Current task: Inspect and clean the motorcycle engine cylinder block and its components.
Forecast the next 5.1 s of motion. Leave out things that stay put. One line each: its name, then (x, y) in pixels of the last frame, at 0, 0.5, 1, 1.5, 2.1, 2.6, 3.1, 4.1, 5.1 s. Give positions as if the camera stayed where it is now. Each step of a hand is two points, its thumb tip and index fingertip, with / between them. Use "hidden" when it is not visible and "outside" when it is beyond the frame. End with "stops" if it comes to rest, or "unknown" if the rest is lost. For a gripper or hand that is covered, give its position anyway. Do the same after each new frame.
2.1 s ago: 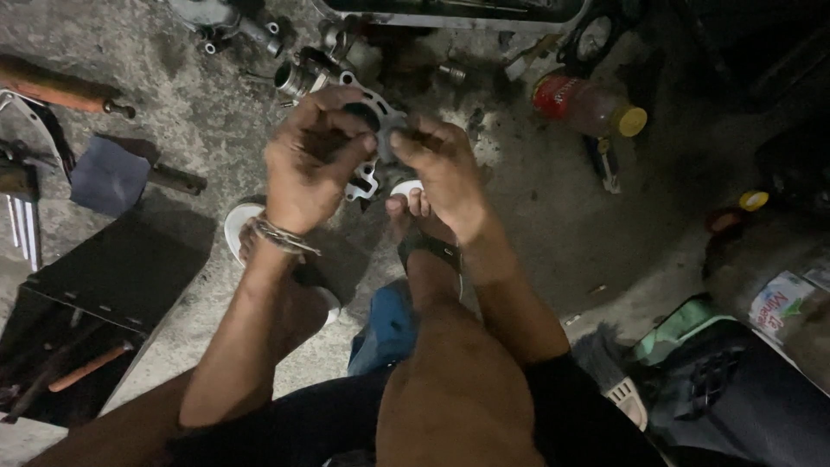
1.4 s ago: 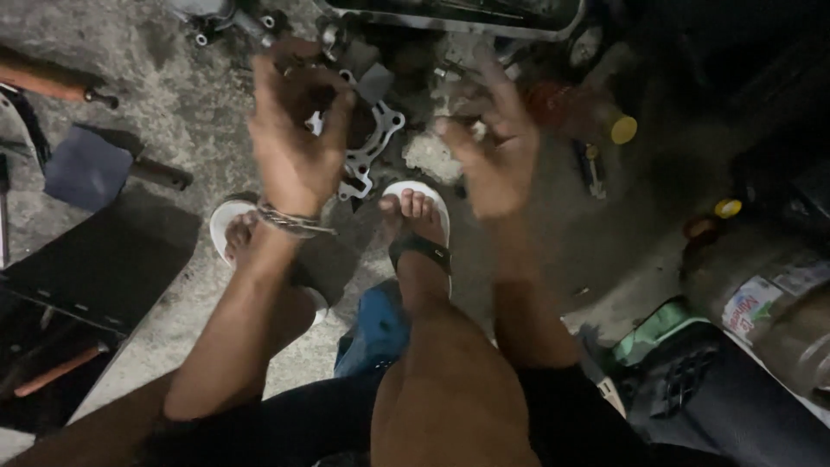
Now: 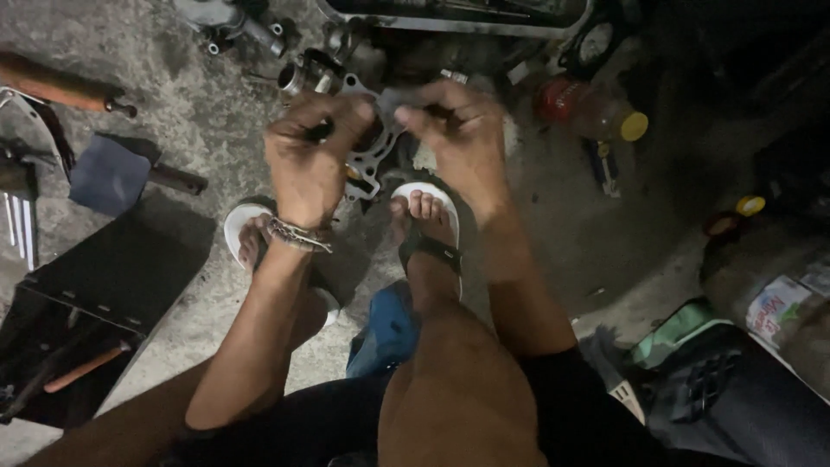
small gray sandpaper piece: (388, 105) (398, 138) (397, 148) (437, 125) (398, 125) (395, 124) (392, 119) (385, 111) (377, 108)
silver engine cylinder block: (367, 137) (362, 132) (364, 136) (360, 136) (355, 124) (353, 133) (361, 130) (357, 141) (354, 132)
left hand: (359, 100)/(358, 105) (341, 82)/(285, 41) (348, 87)/(314, 55) (354, 88)/(310, 60) (353, 84)/(313, 62) (347, 82)/(316, 62) (351, 79)/(318, 57) (349, 83)/(317, 60) (347, 78)/(309, 60)
right hand: (405, 107)/(411, 91) (385, 168)/(387, 135) (384, 173)/(387, 139) (443, 122)/(437, 115) (400, 102)/(413, 105) (379, 112)/(417, 97) (395, 69)/(417, 70) (378, 95)/(405, 97) (379, 124)/(370, 106)

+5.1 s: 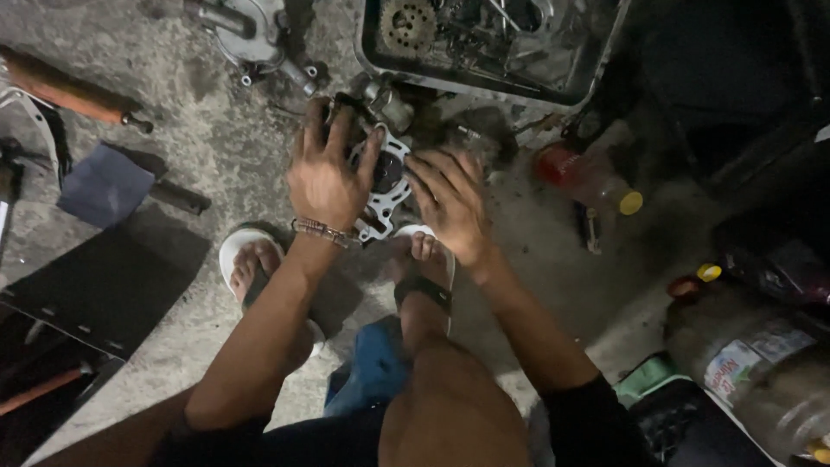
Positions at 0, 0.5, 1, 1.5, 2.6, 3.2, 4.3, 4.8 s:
right hand: (410, 175)/(405, 159) (415, 178)/(414, 164) (407, 180)/(408, 163) (408, 178)/(404, 160) (422, 186)/(415, 167) (422, 189)/(408, 164) (428, 190)/(407, 144) (430, 189)/(409, 168)

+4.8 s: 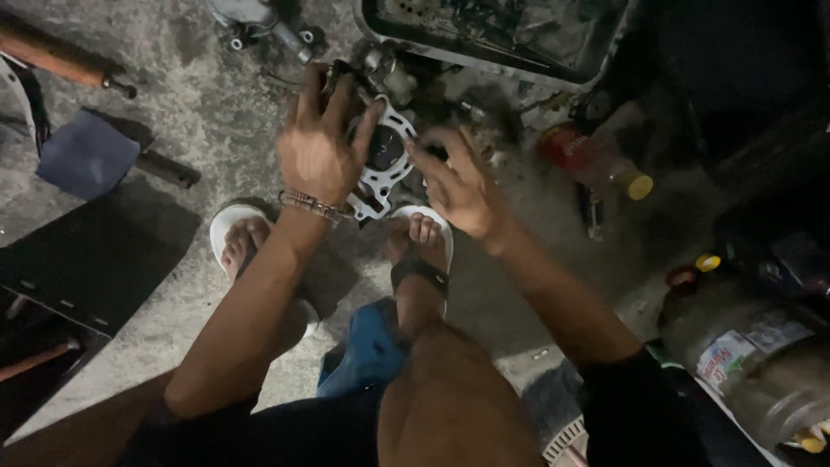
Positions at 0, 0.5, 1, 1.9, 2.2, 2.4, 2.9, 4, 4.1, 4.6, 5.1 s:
small gray sandpaper piece: (414, 145) (419, 156) (417, 155) (419, 155) (418, 156) (418, 151) (419, 151) (418, 158) (432, 139) (432, 142) (444, 124)
right hand: (429, 167)/(407, 144) (427, 178)/(413, 153) (405, 203)/(409, 151) (416, 156)/(440, 140) (414, 154)/(432, 161) (416, 149)/(432, 158) (415, 155)/(431, 163) (424, 151)/(434, 161) (427, 148)/(436, 160) (430, 141)/(444, 149) (442, 131)/(455, 134)

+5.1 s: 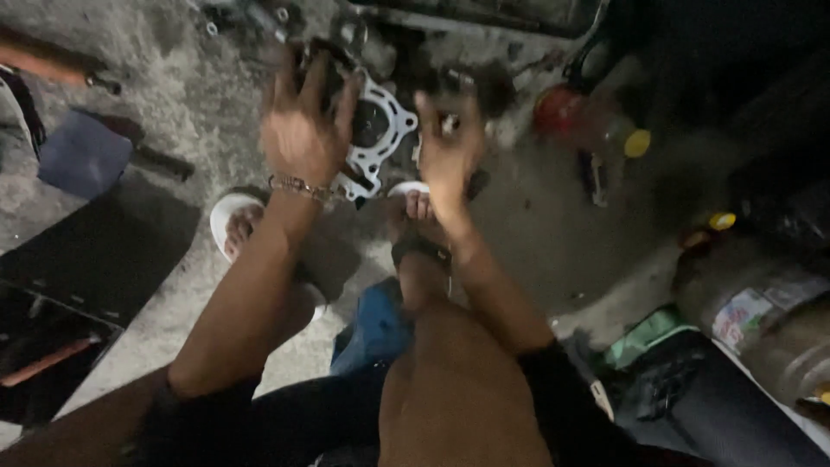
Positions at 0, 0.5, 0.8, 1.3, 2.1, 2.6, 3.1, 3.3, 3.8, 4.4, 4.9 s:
small gray sandpaper piece: (427, 100) (416, 110) (419, 120) (466, 91) (417, 129) (425, 135) (409, 126) (405, 128) (404, 125) (406, 127) (410, 117)
right hand: (424, 108)/(439, 109) (414, 126)/(441, 106) (414, 120)/(450, 106) (460, 84)/(469, 86) (410, 146)/(414, 134) (432, 143)/(431, 130) (426, 144)/(407, 127) (421, 153)/(403, 137) (427, 158)/(408, 124) (420, 143)/(407, 123) (406, 128)/(409, 123)

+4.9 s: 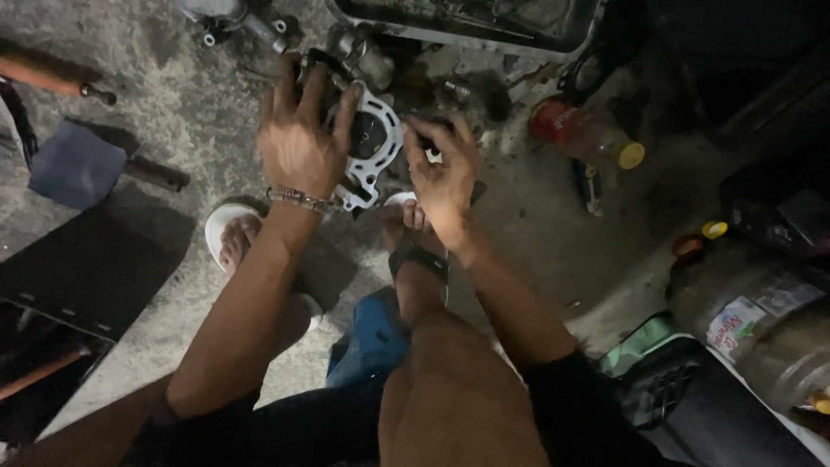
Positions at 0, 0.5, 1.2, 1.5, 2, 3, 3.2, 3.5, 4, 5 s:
small gray sandpaper piece: (409, 125) (433, 96) (413, 127) (414, 129) (416, 127) (418, 137) (424, 134) (418, 125) (417, 131) (410, 125)
right hand: (405, 136)/(407, 131) (431, 102)/(431, 104) (413, 138)/(413, 138) (414, 132)/(418, 134) (419, 132)/(424, 133) (421, 135)/(422, 139) (429, 130)/(431, 125) (423, 130)/(425, 128) (425, 132)/(420, 120) (409, 128)/(416, 127)

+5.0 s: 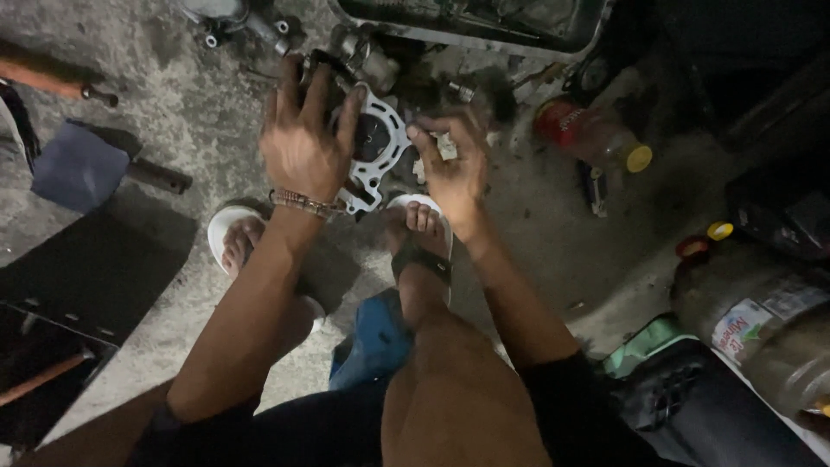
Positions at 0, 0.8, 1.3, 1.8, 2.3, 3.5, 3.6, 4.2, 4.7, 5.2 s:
small gray sandpaper piece: (415, 127) (459, 92) (406, 144) (420, 129) (429, 139) (417, 135) (418, 136) (415, 142) (411, 138) (414, 132)
silver engine cylinder block: (367, 144) (368, 144) (367, 145) (371, 144) (358, 130) stops
left hand: (361, 90)/(329, 65) (359, 89)/(330, 63) (359, 89)/(329, 66) (362, 92)/(332, 64) (413, 135)/(400, 102) (419, 146)/(406, 127) (419, 145)/(408, 127) (404, 132)/(403, 130) (392, 120)/(391, 132) (397, 144)/(377, 97)
right hand: (414, 130)/(421, 128) (451, 99)/(454, 96) (405, 171)/(398, 147) (418, 139)/(416, 113) (450, 149)/(445, 131) (427, 139)/(425, 134) (428, 139)/(427, 134) (440, 135)/(436, 135) (417, 158)/(433, 128) (429, 151)/(447, 110)

